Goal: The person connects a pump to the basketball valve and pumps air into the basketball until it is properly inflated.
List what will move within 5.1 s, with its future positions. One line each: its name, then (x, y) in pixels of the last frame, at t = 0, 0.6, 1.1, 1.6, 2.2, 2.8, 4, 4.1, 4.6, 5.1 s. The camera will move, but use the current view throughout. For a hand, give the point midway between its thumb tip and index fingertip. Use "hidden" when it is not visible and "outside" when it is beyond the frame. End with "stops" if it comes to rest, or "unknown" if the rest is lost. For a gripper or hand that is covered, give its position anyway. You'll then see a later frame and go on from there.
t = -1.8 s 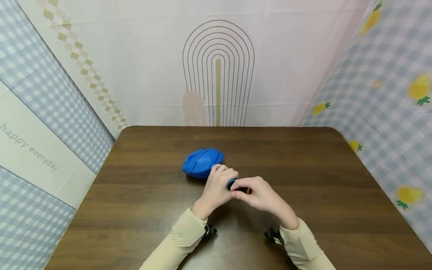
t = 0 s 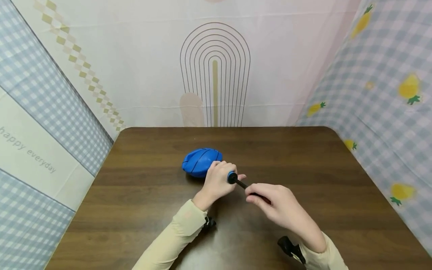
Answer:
blue and black hand pump: (232, 178) (229, 177) (229, 182) (227, 181) (225, 180) (227, 178) (224, 176) (224, 177) (220, 174) (226, 182)
left hand: (241, 178) (237, 177) (236, 183) (234, 184) (236, 180) (237, 177) (234, 174) (234, 174) (230, 172) (234, 181)
right hand: (246, 197) (242, 203) (234, 195) (228, 192) (228, 197) (230, 197) (229, 203) (228, 198) (230, 204) (226, 196)

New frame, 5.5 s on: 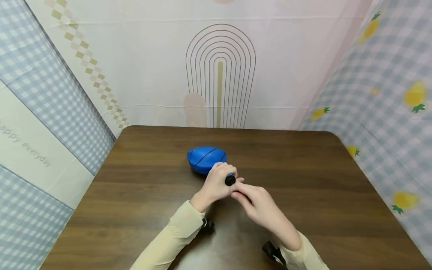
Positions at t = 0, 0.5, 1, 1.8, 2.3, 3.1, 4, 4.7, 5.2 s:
small blue basketball: (205, 160) (197, 155) (198, 158) (197, 155) (202, 157) (201, 157) (206, 160) (202, 159) (199, 154)
blue and black hand pump: (230, 179) (222, 171) (225, 175) (221, 170) (225, 178) (226, 180) (229, 185) (225, 188) (223, 181)
left hand: (240, 179) (231, 170) (232, 175) (229, 171) (235, 181) (235, 184) (237, 187) (232, 187) (229, 181)
right hand: (233, 194) (232, 199) (226, 189) (228, 192) (225, 188) (226, 193) (229, 201) (226, 203) (226, 200)

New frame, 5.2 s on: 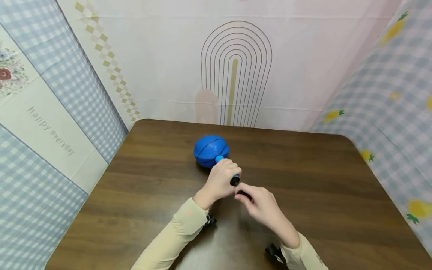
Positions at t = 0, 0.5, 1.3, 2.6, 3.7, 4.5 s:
small blue basketball: (211, 151) (214, 150) (212, 149) (216, 150) (213, 149) (219, 149)
blue and black hand pump: (234, 179) (236, 177) (231, 174) (234, 175) (235, 177) (242, 174)
left hand: (240, 179) (242, 177) (240, 172) (240, 175) (241, 176) (249, 174)
right hand: (237, 197) (242, 207) (234, 210) (240, 205) (237, 193) (242, 185)

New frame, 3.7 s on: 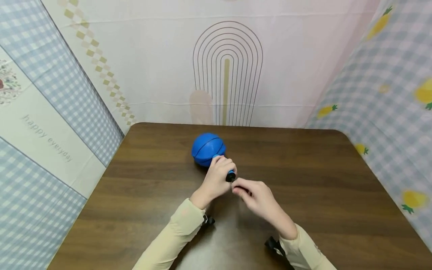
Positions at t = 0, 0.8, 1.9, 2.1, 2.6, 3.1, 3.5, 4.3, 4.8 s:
blue and black hand pump: (230, 175) (237, 173) (237, 168) (236, 169) (234, 165) (239, 170) stops
left hand: (236, 175) (244, 172) (239, 167) (241, 168) (234, 164) (242, 170) stops
right hand: (233, 191) (238, 184) (249, 191) (242, 185) (252, 192) (244, 185) (250, 188) (245, 187) (246, 195)

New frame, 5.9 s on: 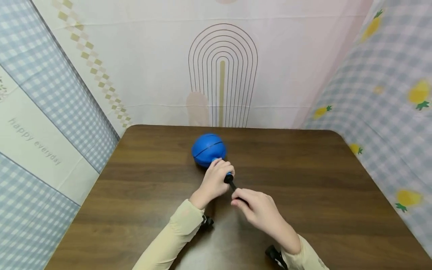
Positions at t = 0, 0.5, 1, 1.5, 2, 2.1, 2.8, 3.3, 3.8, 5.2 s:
left hand: (231, 178) (235, 182) (234, 184) (234, 177) (236, 183) (235, 182) (236, 186) (234, 180) (236, 181) (239, 175)
right hand: (234, 203) (233, 204) (233, 199) (240, 203) (231, 191) (233, 194) (233, 199) (241, 205) (233, 200) (230, 202)

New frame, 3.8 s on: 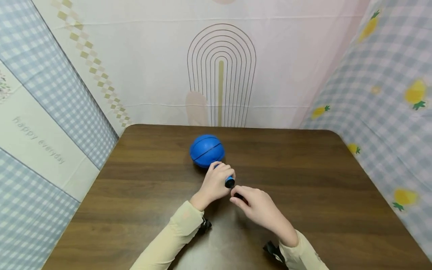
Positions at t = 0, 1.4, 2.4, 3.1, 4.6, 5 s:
blue and black hand pump: (229, 181) (224, 177) (224, 175) (222, 169) (225, 176) (223, 171)
left hand: (234, 180) (237, 174) (234, 172) (231, 165) (232, 177) (232, 169)
right hand: (232, 199) (228, 201) (229, 193) (235, 195) (225, 186) (226, 203)

